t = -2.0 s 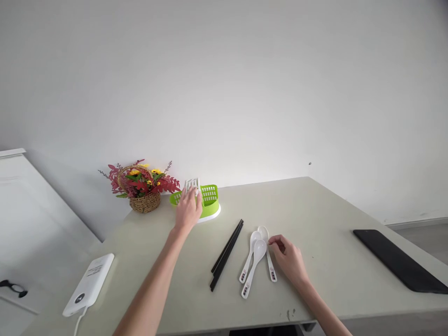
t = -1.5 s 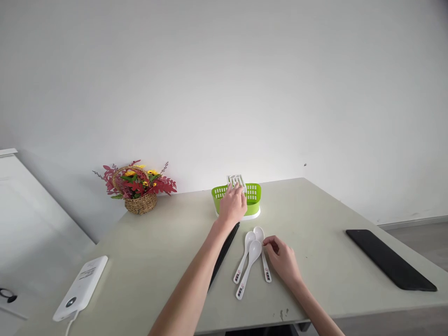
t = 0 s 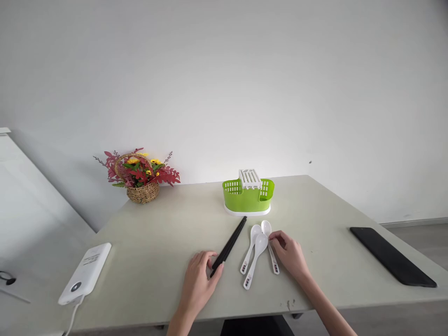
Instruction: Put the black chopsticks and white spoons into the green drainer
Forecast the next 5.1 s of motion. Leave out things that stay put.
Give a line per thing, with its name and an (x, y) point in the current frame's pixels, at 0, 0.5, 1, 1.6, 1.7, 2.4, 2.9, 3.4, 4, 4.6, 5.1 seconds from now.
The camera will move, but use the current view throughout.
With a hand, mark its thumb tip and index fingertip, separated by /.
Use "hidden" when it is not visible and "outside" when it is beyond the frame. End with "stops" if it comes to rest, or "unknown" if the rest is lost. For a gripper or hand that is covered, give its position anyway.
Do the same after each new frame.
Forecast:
pair of black chopsticks: (227, 246) (224, 245) (222, 240) (219, 228) (227, 225) (235, 201) (220, 193) (222, 199) (224, 201) (231, 175) (239, 167)
left hand: (221, 263)/(218, 259) (219, 260)/(217, 260) (218, 257)/(215, 254) (201, 239)/(205, 236) (206, 233)/(209, 232) (216, 223)/(217, 214) (219, 217)/(223, 216) (225, 217)/(228, 217) (226, 218)/(228, 218) (225, 217)/(227, 220) (226, 216)/(227, 224)
right hand: (274, 239)/(270, 241) (274, 238)/(270, 241) (274, 237)/(270, 240) (274, 238)/(272, 240) (269, 234)/(266, 234) (233, 193)/(237, 201) (215, 170)/(220, 180) (218, 176)/(221, 183) (220, 180)/(226, 187) (234, 161)/(238, 170) (240, 156)/(243, 163)

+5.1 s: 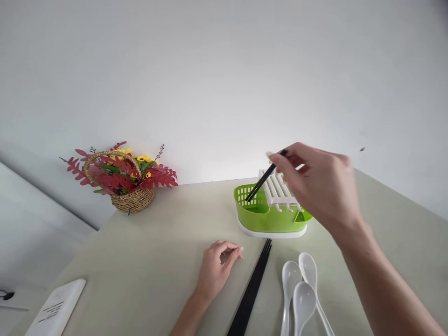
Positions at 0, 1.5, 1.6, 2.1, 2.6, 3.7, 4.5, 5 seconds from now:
pair of black chopsticks: (266, 175) (255, 192) stops
pair of black chopsticks: (249, 289) (249, 289) (242, 291) (234, 253) (225, 250) (252, 244) (259, 173) (243, 183)
left hand: (240, 247)/(242, 258) (254, 280)/(243, 276) (252, 280)/(241, 275) (230, 262)/(227, 263) (227, 254)/(229, 262) (262, 267)/(265, 260) (232, 243)/(237, 245) (228, 240)/(235, 251)
right hand: (272, 154)/(276, 168) (275, 269)/(281, 275) (275, 263)/(284, 270) (267, 267)/(274, 273) (265, 273)/(272, 280) (251, 249)/(272, 266) (276, 131)/(273, 153) (238, 162)/(243, 171)

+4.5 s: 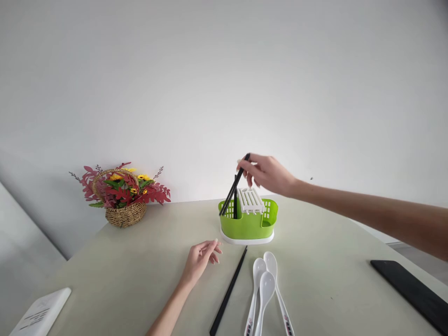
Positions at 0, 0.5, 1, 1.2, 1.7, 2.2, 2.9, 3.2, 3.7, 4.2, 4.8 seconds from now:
pair of black chopsticks: (234, 185) (229, 198) (229, 199) (227, 202) (233, 201) (234, 204) (234, 196) stops
pair of black chopsticks: (230, 289) (230, 289) (230, 289) (230, 289) (230, 289) (230, 289) (213, 264) (214, 265) (228, 239) (223, 225) (214, 186)
left hand: (218, 241)/(223, 247) (216, 241)/(221, 253) (219, 243)/(223, 257) (219, 244)/(223, 257) (220, 245)/(224, 259) (221, 246)/(224, 260) (212, 271)/(210, 275) (207, 271)/(206, 279) (225, 229)/(223, 227) (221, 224)/(218, 223) (208, 182)/(203, 182)
right hand: (240, 164)/(241, 175) (225, 182)/(228, 189) (228, 181)/(227, 177) (228, 187)/(222, 184) (233, 192)/(233, 194) (234, 192)/(235, 196) (267, 275)/(260, 287) (275, 265)/(263, 270) (244, 260)/(239, 255) (241, 249)/(231, 257) (264, 250)/(250, 243)

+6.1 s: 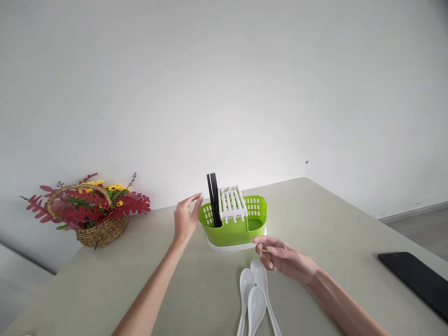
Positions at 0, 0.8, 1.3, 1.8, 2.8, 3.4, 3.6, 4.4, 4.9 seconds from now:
white spoon: (255, 312) (262, 319) (228, 295) (189, 208) (217, 224) stops
white spoon: (244, 299) (244, 299) (244, 299) (244, 299) (244, 299) (247, 303) (219, 290) (183, 202) (201, 198)
left hand: (203, 199)/(203, 198) (264, 319)/(259, 319) (222, 273)/(220, 290) (185, 213)/(189, 212) (205, 241)/(201, 227) (252, 300)/(254, 302) (231, 276)/(228, 289) (174, 182)/(181, 183) (197, 188)/(200, 184)
right hand: (270, 250)/(255, 242) (272, 241)/(266, 238) (273, 238)/(267, 237) stops

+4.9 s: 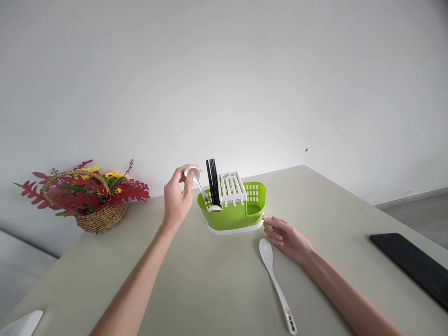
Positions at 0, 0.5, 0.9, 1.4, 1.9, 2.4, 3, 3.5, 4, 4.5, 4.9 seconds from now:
green utensil drainer: (233, 207) (233, 207) (233, 207) (233, 207) (233, 207) (233, 207) (233, 207) (233, 207) (235, 207) (240, 206) (248, 200)
white spoon: (198, 183) (201, 204) stops
white spoon: (275, 281) (275, 281) (275, 281) (275, 281) (271, 293) (178, 183) (197, 197) (233, 183) stops
left hand: (194, 173)/(197, 169) (198, 204)/(205, 200) (194, 213)/(200, 201) (265, 251)/(259, 235) (259, 250)/(261, 257) (159, 189)/(152, 183) (192, 199)/(193, 196) (198, 213)/(191, 201) (222, 229)/(212, 212) (222, 231)/(212, 209) (215, 230)/(205, 213)
right hand: (267, 220)/(265, 222) (267, 220)/(265, 222) (267, 220)/(265, 222) (268, 219)/(265, 221) (267, 219)/(265, 220) (265, 221)/(265, 224) (265, 219)/(265, 223) (263, 220)/(262, 222) (257, 228)/(262, 211) (255, 225)/(265, 212) (261, 216)/(274, 204)

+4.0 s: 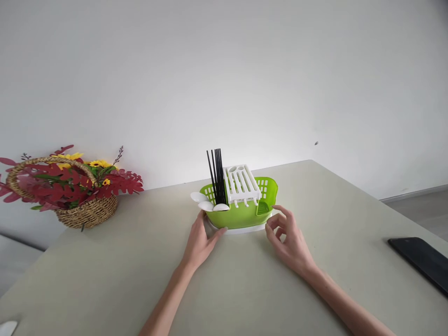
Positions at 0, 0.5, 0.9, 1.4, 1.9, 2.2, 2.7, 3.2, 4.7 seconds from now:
green utensil drainer: (239, 203) (245, 203) (253, 196) (275, 186) (284, 182) stops
left hand: (224, 227)/(213, 208) (224, 229)/(213, 205) (216, 228)/(205, 208) (200, 221)/(195, 213) (195, 220)/(194, 216) (198, 223)/(200, 221) (191, 223)/(179, 237) (195, 226)/(182, 236) (198, 236)/(187, 239)
right hand: (265, 228)/(270, 208) (261, 224)/(271, 209) (267, 214)/(280, 200) (286, 202)/(299, 189) (295, 198)/(312, 185) (284, 210)/(297, 205) (245, 223)/(257, 231) (244, 235)/(252, 237) (240, 234)/(251, 238)

